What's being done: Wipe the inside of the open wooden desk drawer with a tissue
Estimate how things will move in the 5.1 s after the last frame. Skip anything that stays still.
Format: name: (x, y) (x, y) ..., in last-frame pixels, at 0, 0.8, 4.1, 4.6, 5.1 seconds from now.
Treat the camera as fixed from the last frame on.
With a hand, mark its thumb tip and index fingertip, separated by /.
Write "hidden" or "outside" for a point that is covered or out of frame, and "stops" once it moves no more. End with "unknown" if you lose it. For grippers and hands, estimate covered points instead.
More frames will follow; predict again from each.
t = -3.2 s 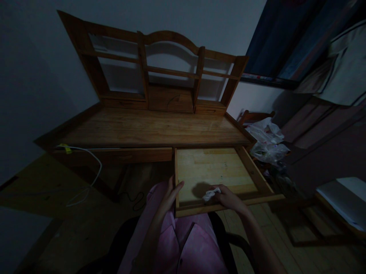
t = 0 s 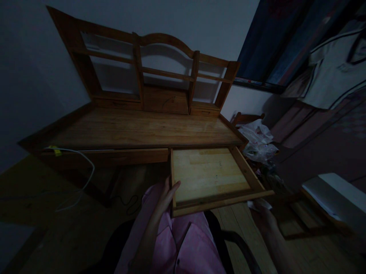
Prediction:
white tissue: (259, 205) (250, 205) hidden hidden (251, 200)
right hand: (256, 201)/(258, 202) (245, 203)/(248, 205) unknown

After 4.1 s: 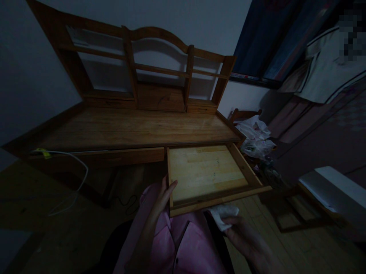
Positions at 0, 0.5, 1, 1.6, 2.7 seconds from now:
white tissue: hidden hidden (249, 198) (226, 195) (197, 209)

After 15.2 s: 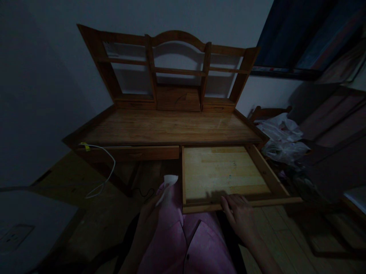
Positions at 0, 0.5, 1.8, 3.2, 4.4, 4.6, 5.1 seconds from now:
white tissue: hidden (186, 198) (185, 162) (185, 175) (185, 159) (186, 168) (186, 164)

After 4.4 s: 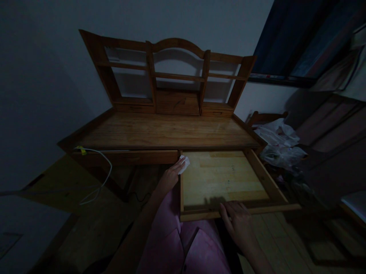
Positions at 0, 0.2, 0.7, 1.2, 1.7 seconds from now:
white tissue: (183, 164) (184, 173) (184, 169) (183, 165) (184, 192)
left hand: (174, 175)/(188, 163) (175, 187)/(188, 173) (175, 179)/(189, 168) (175, 175)/(188, 163) (173, 202)/(188, 188)

